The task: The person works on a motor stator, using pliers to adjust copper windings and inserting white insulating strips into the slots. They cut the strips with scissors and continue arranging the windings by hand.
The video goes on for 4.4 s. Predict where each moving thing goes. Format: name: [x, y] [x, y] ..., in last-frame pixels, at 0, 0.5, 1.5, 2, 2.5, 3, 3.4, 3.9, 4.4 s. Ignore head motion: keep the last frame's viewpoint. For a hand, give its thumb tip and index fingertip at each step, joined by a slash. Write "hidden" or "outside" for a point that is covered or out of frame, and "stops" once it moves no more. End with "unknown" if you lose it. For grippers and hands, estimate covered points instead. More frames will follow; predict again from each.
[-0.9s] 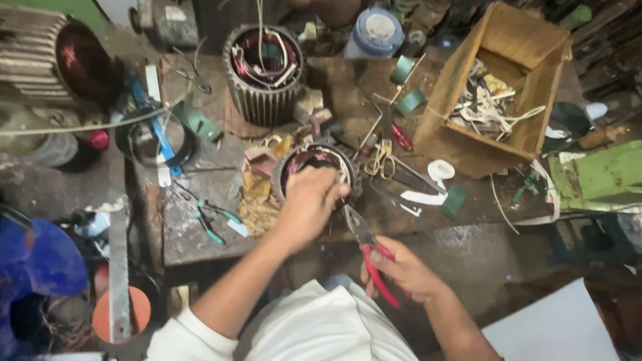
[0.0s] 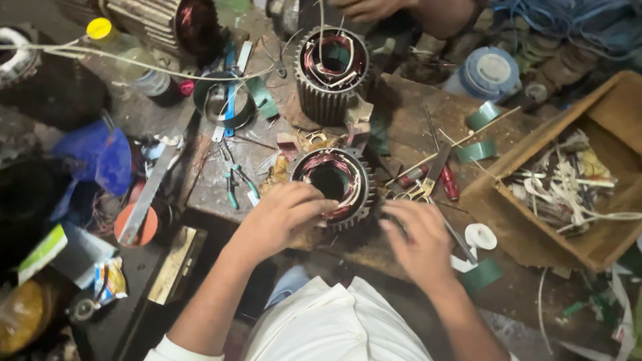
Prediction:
red-handled pliers: [400, 261] [432, 253] [432, 253] [432, 253] [432, 253] [432, 253] [432, 253] hidden hidden
white insulating sleeve strip: hidden [338, 207] [345, 193] [338, 198] [333, 206] [346, 207] [346, 206] [344, 200] [336, 196]
left hand: [322, 228]/[331, 205] [327, 218]/[330, 206] [335, 199]/[323, 200] [325, 206]/[323, 193] [325, 214]/[325, 201] [331, 213]/[336, 202] [336, 215]/[334, 204] [344, 207]/[333, 202] [314, 204]/[311, 189]
right hand: [385, 225]/[389, 210] [345, 209]/[341, 195] [354, 199]/[356, 196] [348, 204]/[349, 197] [341, 212]/[342, 204] [357, 212]/[357, 205] [359, 211]/[359, 204] [366, 205]/[367, 190] [362, 202]/[361, 192]

